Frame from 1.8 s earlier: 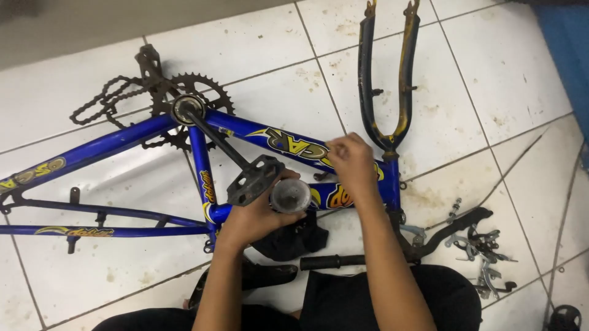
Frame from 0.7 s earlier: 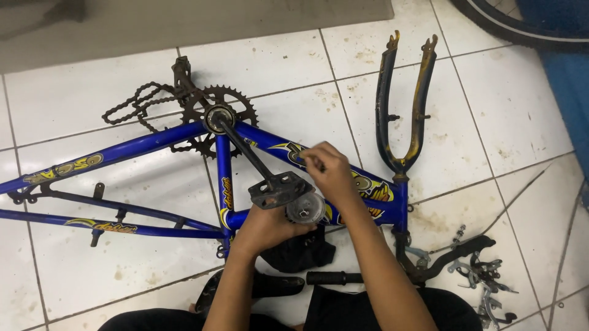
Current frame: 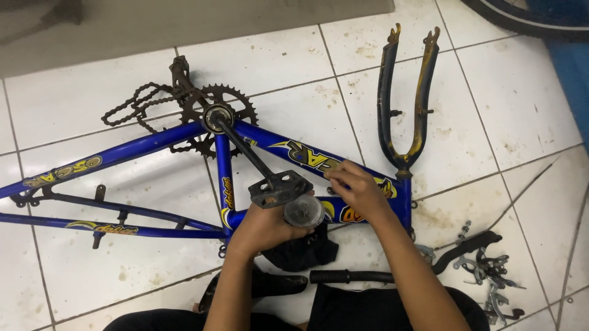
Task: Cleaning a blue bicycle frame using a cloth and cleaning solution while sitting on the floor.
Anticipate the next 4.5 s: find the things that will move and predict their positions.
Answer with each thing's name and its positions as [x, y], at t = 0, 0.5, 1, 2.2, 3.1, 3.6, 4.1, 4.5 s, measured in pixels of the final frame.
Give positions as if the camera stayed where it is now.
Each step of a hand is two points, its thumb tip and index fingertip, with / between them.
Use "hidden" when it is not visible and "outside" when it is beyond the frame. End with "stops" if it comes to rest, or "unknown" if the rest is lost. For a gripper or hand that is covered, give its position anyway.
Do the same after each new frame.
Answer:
clear plastic cup: [303, 211] [299, 214] [300, 215] [238, 199] [225, 192] stops
small yellow sponge: [328, 174] [295, 157] [282, 155] [270, 146] [267, 140] [265, 137] [263, 131] [248, 129]
left hand: [313, 232]/[306, 192] [308, 236]/[304, 192] [308, 236]/[304, 193] [246, 220]/[234, 185] [238, 212]/[221, 178] [239, 211]/[220, 178] [236, 213]/[219, 178] [233, 216]/[217, 175]
right hand: [330, 179]/[325, 178] [301, 164]/[294, 163] [284, 160]/[279, 160] [274, 151]/[267, 146] [245, 143]/[243, 141] [268, 144]/[267, 140] [266, 138]/[263, 132] [249, 132]/[246, 131]

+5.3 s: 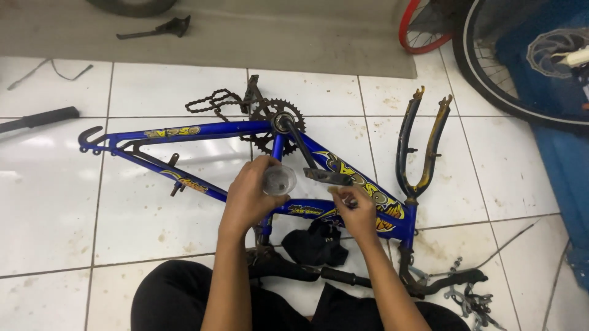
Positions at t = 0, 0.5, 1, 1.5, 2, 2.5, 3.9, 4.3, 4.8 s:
clear plastic cup: [278, 180] [235, 182] [232, 172] stops
small yellow sponge: [332, 190] [267, 187] [268, 141] [274, 151] [271, 153] [276, 137] [268, 166] [269, 167] [268, 187]
left hand: [286, 202]/[279, 167] [246, 203]/[236, 167] [236, 193]/[232, 159] [235, 193]/[229, 157] [233, 192]/[225, 155] [233, 190]/[224, 155] [230, 190]/[224, 155] [232, 189]/[226, 156] [233, 190]/[229, 158]
right hand: [333, 192]/[337, 191] [268, 192]/[266, 187] [272, 143]/[270, 144] [276, 155]/[274, 154] [273, 161]/[272, 155] [276, 143]/[275, 140] [272, 172]/[267, 169] [274, 170]/[270, 169] [270, 189]/[267, 186]

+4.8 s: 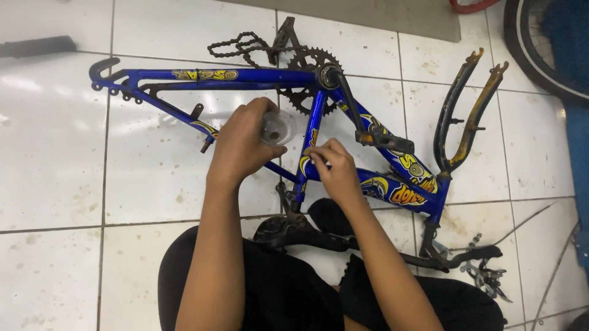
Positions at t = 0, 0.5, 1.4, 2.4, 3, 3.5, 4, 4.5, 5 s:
clear plastic cup: [275, 128] [279, 132] [281, 154] [205, 147] [194, 146] [188, 145] [177, 148] [157, 151] [153, 150]
small yellow sponge: [308, 152] [302, 178] [295, 199] [274, 170] [257, 167] [269, 172] [262, 163] [210, 136] [206, 131]
left hand: [279, 153]/[276, 114] [280, 157]/[277, 116] [285, 181]/[281, 138] [222, 173]/[201, 126] [212, 172]/[190, 126] [208, 170]/[183, 125] [199, 175]/[173, 129] [180, 176]/[148, 132] [175, 177]/[144, 132]
right hand: [311, 154]/[307, 151] [305, 184]/[301, 182] [297, 204]/[294, 200] [276, 173]/[273, 173] [259, 165]/[257, 165] [271, 172]/[272, 173] [262, 165]/[266, 166] [212, 137]/[214, 138] [207, 131]/[206, 130]

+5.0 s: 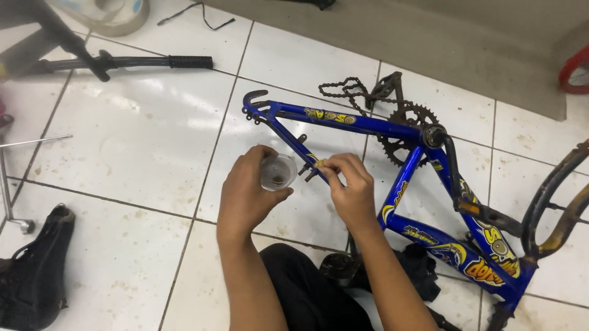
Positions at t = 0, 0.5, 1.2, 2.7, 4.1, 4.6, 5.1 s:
clear plastic cup: [277, 172] [271, 169] [262, 169] [288, 162] [362, 164] stops
small yellow sponge: [320, 165] [307, 155] [275, 129] [324, 110] [385, 117] [398, 122] hidden
left hand: [289, 199]/[274, 155] [282, 195]/[266, 153] [273, 194]/[256, 153] [309, 183]/[291, 139] [370, 188]/[367, 145] stops
right hand: [320, 164]/[321, 164] [310, 155]/[306, 155] [282, 128]/[276, 131] [327, 109]/[325, 109] [388, 122]/[387, 117] [403, 129]/[400, 125] [410, 133]/[408, 129]

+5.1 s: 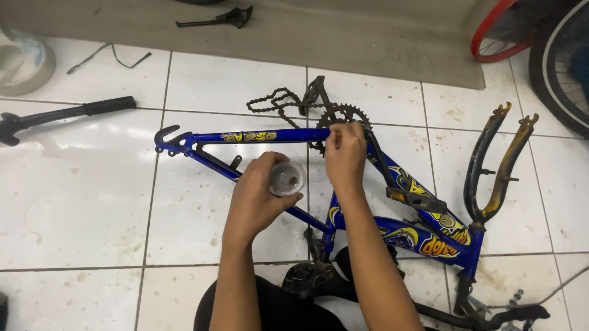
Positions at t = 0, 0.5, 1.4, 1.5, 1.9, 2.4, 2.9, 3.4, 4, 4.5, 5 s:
clear plastic cup: [286, 178] [283, 177] [283, 177] [283, 177] [283, 176] [319, 194] [384, 248] [437, 287] [445, 289] [457, 289] [488, 274]
small yellow sponge: hidden hidden hidden [314, 126] [325, 141] [341, 161] [393, 239] [428, 284] [437, 284] [449, 285] [481, 271]
left hand: [296, 202]/[287, 161] [294, 201]/[284, 160] [293, 203]/[283, 161] [293, 202]/[281, 161] [293, 202]/[282, 161] [329, 225]/[326, 182] [414, 298]/[409, 252] outside/[466, 298] outside/[481, 305] outside/[502, 298] [516, 303]/[523, 275]
right hand: [335, 134]/[333, 131] [325, 132]/[322, 128] [336, 132]/[333, 128] [316, 131]/[312, 128] [340, 134]/[337, 130] [356, 172]/[356, 165] [423, 268]/[425, 263] [499, 309]/[495, 307] [496, 302]/[493, 301] [496, 308]/[495, 299] [523, 288]/[521, 283]

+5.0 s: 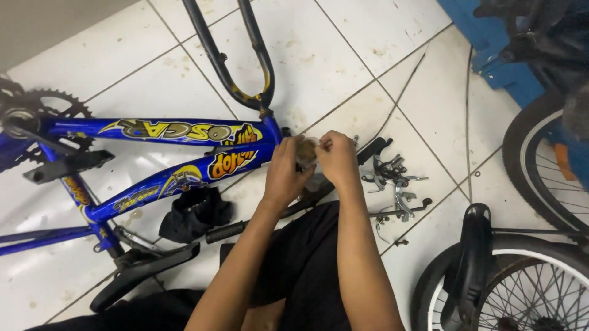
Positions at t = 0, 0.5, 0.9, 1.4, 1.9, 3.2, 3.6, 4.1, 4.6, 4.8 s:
clear plastic cup: [306, 152] [318, 148] [315, 148] [320, 147] stops
small yellow sponge: [306, 152] [317, 149] [313, 148] [320, 147] stops
black cloth: [196, 214] [196, 214] [196, 214] [210, 204] [208, 212] [226, 158] [265, 155] [272, 159] [271, 145] [279, 137]
left hand: [313, 168]/[303, 139] [321, 161]/[315, 131] [305, 166]/[300, 134] [193, 224]/[186, 206] [165, 224]/[161, 213] [215, 241]/[214, 218] [182, 199]/[146, 168] [175, 197]/[154, 173] stops
right hand: [320, 149]/[320, 144] [327, 143]/[328, 138] [325, 137]/[326, 121] [197, 218]/[194, 194] [195, 222]/[195, 212] [219, 178]/[212, 165] [275, 157]/[272, 147] [274, 156]/[276, 146] [259, 160]/[262, 151] [268, 156]/[272, 148]

